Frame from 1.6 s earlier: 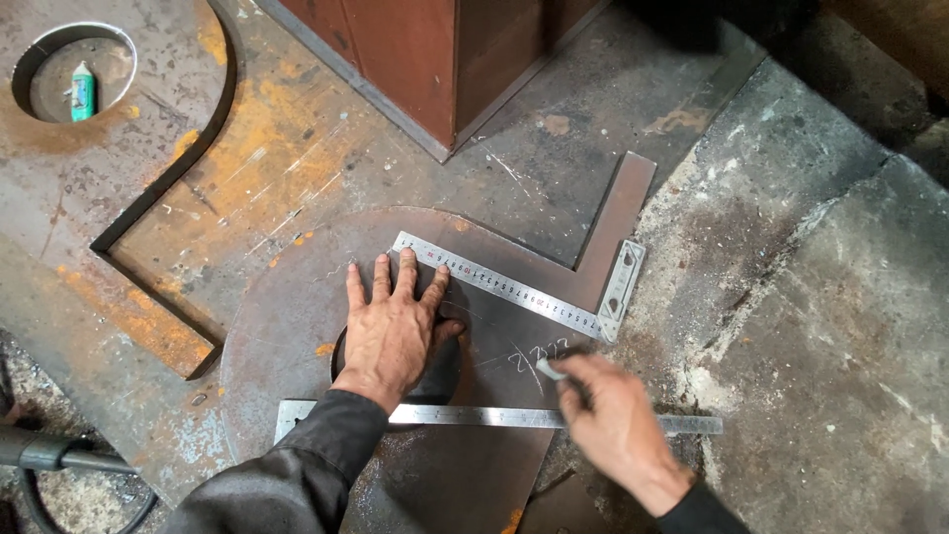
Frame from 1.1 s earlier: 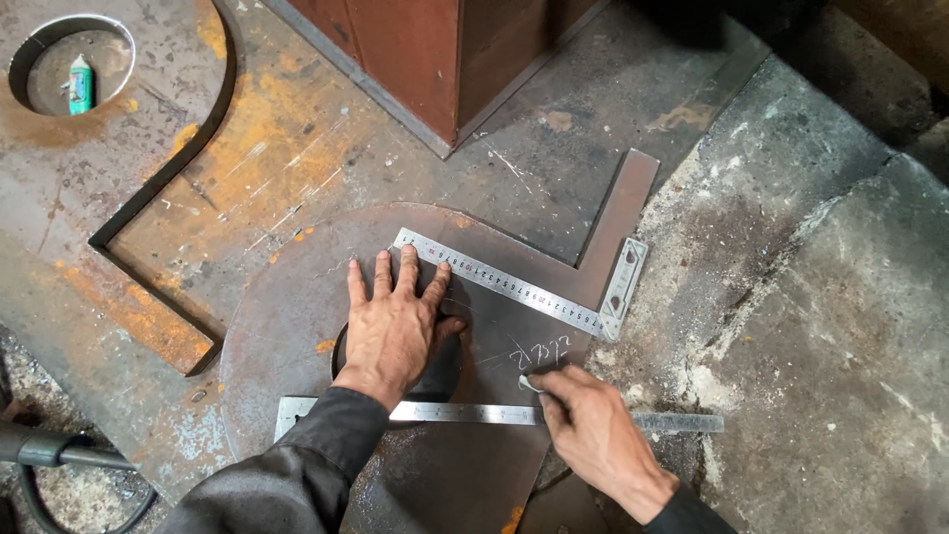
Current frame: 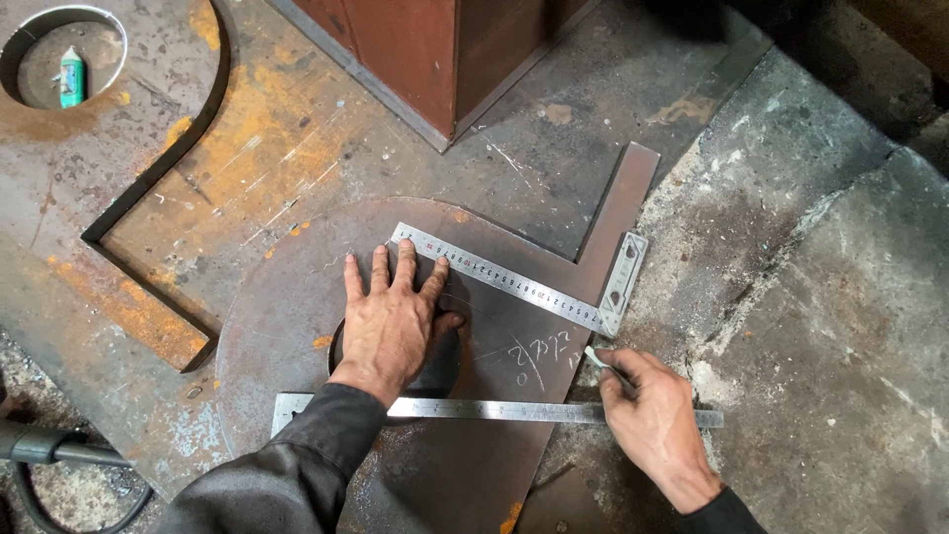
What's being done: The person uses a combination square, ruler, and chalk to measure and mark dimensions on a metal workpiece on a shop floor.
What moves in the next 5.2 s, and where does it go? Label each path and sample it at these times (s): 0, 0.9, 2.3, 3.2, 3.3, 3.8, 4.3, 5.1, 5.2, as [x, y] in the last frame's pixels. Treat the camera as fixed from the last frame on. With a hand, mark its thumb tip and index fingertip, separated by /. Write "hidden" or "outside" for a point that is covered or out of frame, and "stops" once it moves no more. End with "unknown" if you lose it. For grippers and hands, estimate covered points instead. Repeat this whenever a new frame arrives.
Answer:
white chalk stick: [596, 357] [552, 386] [563, 380] [594, 359] [601, 360] [657, 339] [599, 424] [581, 333] [565, 325]
long L-shaped steel ruler: [466, 409] [466, 409] [466, 409] [466, 409] [466, 409] [466, 409] [468, 439] stops
right hand: [610, 379]/[600, 361] [571, 412]/[555, 386] [582, 404]/[568, 383] [612, 378]/[601, 355] [617, 384]/[605, 365] [660, 361]/[652, 344] [604, 444]/[597, 433] [577, 340]/[573, 328] [560, 335]/[559, 324]

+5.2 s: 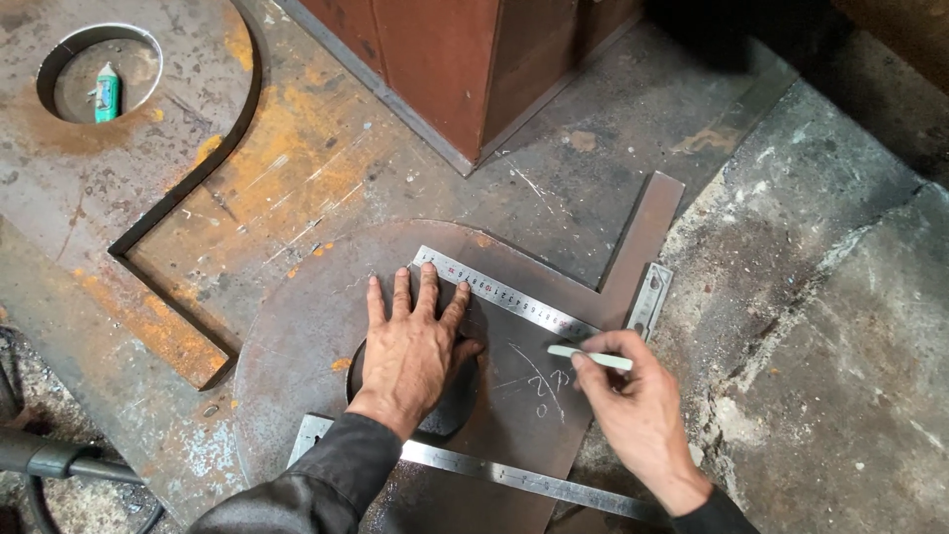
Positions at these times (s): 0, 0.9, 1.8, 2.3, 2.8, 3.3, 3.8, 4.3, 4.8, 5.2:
white chalk stick: [590, 356] [652, 334] [663, 347] [662, 350] [662, 351] [656, 350] [659, 390] [642, 435] [635, 441] [634, 443]
combination square with metal handle: [538, 311] [538, 311] [551, 317] [548, 319] [547, 318] [547, 318] [542, 342] [526, 395] [520, 401] [519, 402]
left hand: [479, 344]/[467, 277] [477, 345]/[467, 273] [480, 347]/[469, 277] [480, 347]/[472, 275] [480, 345]/[473, 275] [475, 347]/[471, 276] [417, 419]/[407, 356] [401, 453]/[374, 390] [406, 451]/[372, 384] [406, 445]/[368, 377]
right hand: [585, 366]/[584, 355] [661, 318]/[648, 325] [646, 344]/[647, 355] [645, 350]/[648, 357] [645, 350]/[647, 358] [643, 349]/[636, 354] [645, 382]/[640, 391] [625, 436]/[615, 430] [616, 443]/[606, 431] [615, 448]/[605, 434]

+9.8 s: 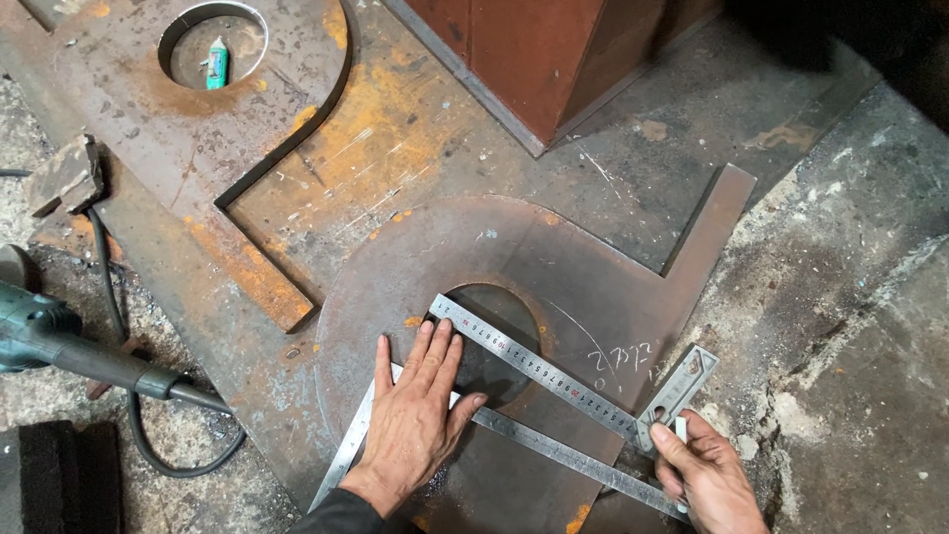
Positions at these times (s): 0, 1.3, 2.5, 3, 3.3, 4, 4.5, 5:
white chalk stick: [681, 430] [678, 427] [722, 396] [605, 316] [615, 318] [630, 296] [649, 302] [711, 398]
right hand: [658, 428]/[650, 432] [659, 427]/[653, 432] [702, 405]/[707, 396] [626, 333]/[613, 318] [633, 332]/[624, 324] [648, 310]/[641, 300] [659, 320]/[653, 312] [674, 396]/[692, 400]

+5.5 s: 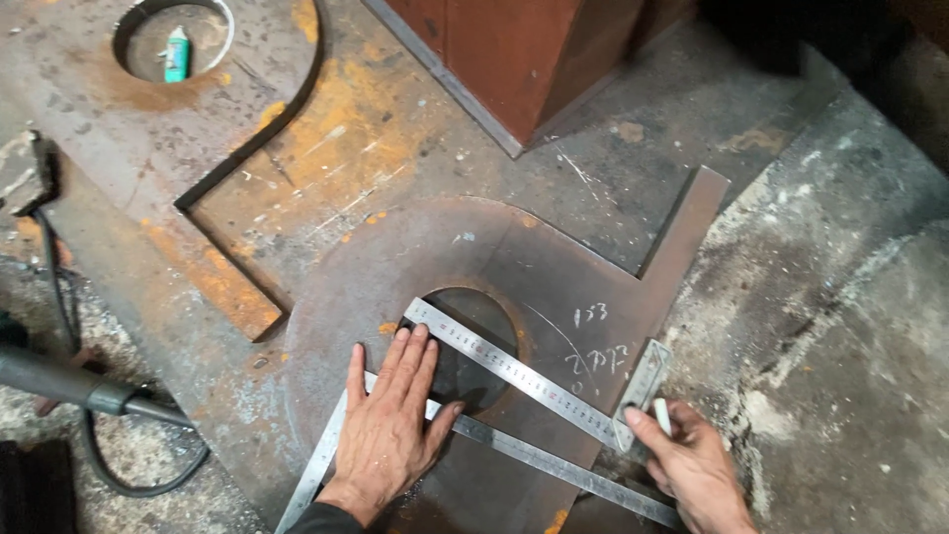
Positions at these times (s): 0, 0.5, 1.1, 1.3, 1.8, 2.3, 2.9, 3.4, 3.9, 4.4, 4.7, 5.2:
right hand: [638, 412]/[647, 414] [620, 419]/[630, 410] [619, 423]/[626, 408] stops

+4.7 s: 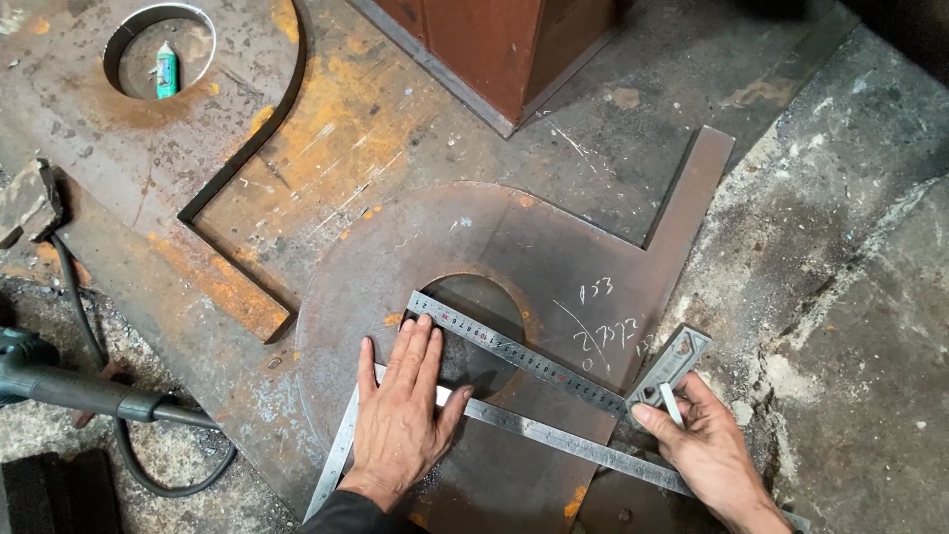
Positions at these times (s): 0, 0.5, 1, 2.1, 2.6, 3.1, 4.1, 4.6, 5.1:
white chalk stick: [670, 403] [667, 404] [670, 400] [669, 400] [667, 400] [665, 398] [665, 396] [696, 357] [712, 300]
combination square with metal handle: [535, 362] [533, 362] [530, 359] [531, 358] [529, 357] [528, 357] [531, 361] [554, 323] [573, 270]
left hand: [469, 392]/[436, 331] [467, 390]/[433, 329] [469, 386]/[435, 329] [470, 387]/[436, 329] [469, 387]/[437, 327] [469, 386]/[437, 327] [467, 383]/[434, 324] [486, 363]/[458, 304] [524, 301]/[495, 244]
right hand: [641, 413]/[645, 393] [636, 408]/[641, 392] [638, 407]/[642, 390] [637, 404]/[643, 391] [636, 402]/[640, 392] [635, 401]/[641, 391] [633, 398]/[635, 383] [664, 360]/[662, 356] [681, 304]/[678, 290]

